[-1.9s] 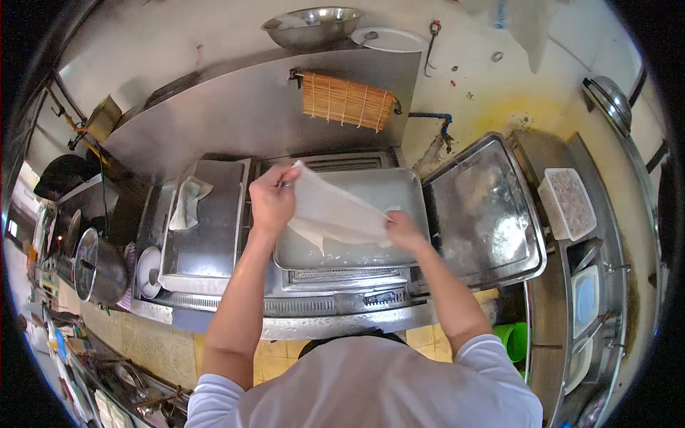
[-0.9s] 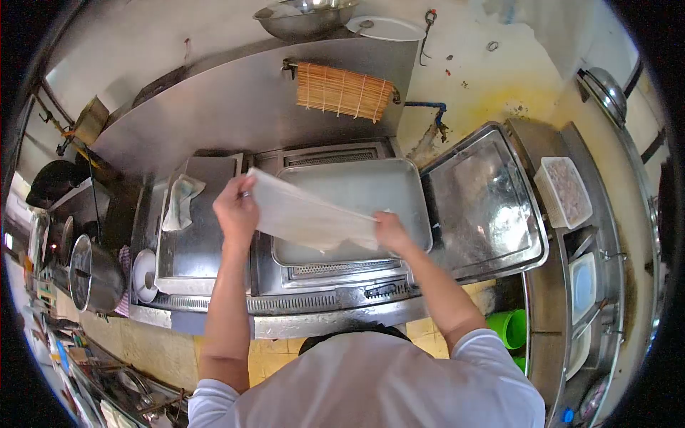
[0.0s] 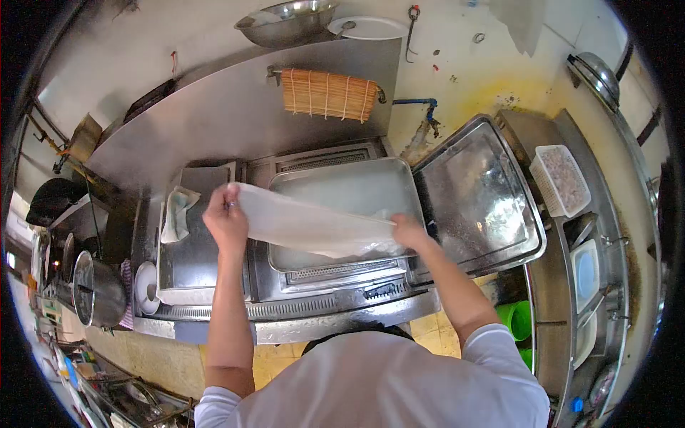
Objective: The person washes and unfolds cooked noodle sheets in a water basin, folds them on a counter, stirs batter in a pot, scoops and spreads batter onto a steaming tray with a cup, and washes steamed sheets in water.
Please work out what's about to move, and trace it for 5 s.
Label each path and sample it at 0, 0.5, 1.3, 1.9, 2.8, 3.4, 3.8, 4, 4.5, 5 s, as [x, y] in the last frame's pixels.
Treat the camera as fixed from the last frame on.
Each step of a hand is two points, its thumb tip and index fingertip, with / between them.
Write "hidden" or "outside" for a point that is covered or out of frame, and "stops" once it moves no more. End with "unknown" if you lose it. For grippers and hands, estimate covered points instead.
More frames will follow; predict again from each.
wet white translucent sheet: [314, 228] [296, 221] [336, 246] [339, 241] [322, 235] [318, 233] [347, 237] [341, 233] [322, 239] [317, 241]
left hand: [234, 194]/[237, 186] [209, 198]/[212, 179] [296, 215]/[306, 200] [311, 231]/[308, 228] [253, 219]/[260, 201] [223, 209]/[225, 213] [349, 209]/[348, 200] [354, 177]/[351, 172] [254, 228]/[255, 218] [256, 230]/[257, 223]
right hand: [391, 229]/[389, 224] [385, 231]/[382, 225] [325, 226]/[319, 215] [377, 227]/[378, 223] [379, 225]/[377, 219] [409, 212]/[407, 210] [360, 203]/[358, 202] [356, 176]/[343, 165] [389, 231]/[384, 226] [378, 232]/[377, 229]

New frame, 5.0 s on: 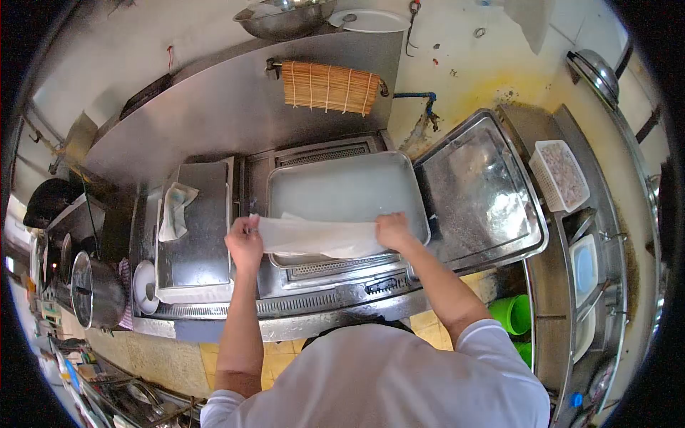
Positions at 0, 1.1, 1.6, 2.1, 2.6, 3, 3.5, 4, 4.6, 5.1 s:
wet white translucent sheet: [319, 236] [333, 239] [338, 239] [332, 236] [321, 242] [334, 240] [314, 224] [320, 236] [316, 226] [307, 231]
left hand: [257, 226]/[258, 219] [270, 238]/[265, 239] [332, 186]/[338, 171] [305, 204]/[310, 193] [274, 223]/[272, 221] [313, 214]/[315, 211] [264, 182]/[265, 174] [259, 224]/[261, 217] [277, 200]/[284, 186] [266, 216]/[269, 200]
right hand: [380, 227]/[379, 224] [386, 215]/[385, 214] [339, 199]/[327, 194] [355, 204]/[345, 192] [378, 232]/[379, 230] [350, 213]/[350, 209] [382, 216]/[382, 214] [383, 231]/[385, 225] [344, 223]/[339, 222] [339, 236]/[336, 231]

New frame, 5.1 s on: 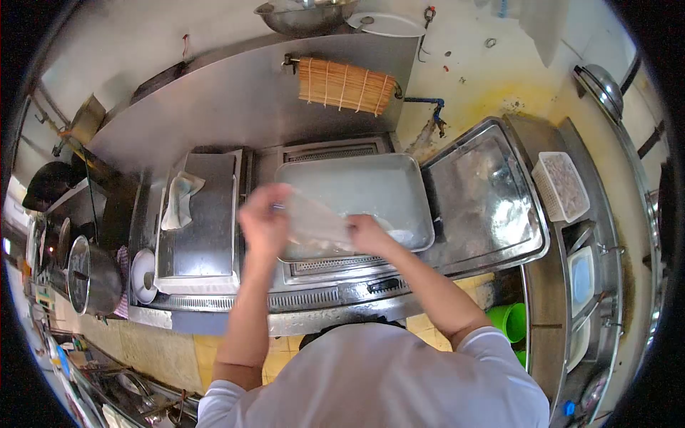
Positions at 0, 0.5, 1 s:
wet white translucent sheet: [317, 225] [347, 233] [361, 205]
left hand: [279, 207]/[284, 190] [340, 208]/[342, 205] [278, 217]/[261, 224]
right hand: [347, 232]/[344, 228] [345, 205]/[349, 206] [470, 120]/[467, 130]

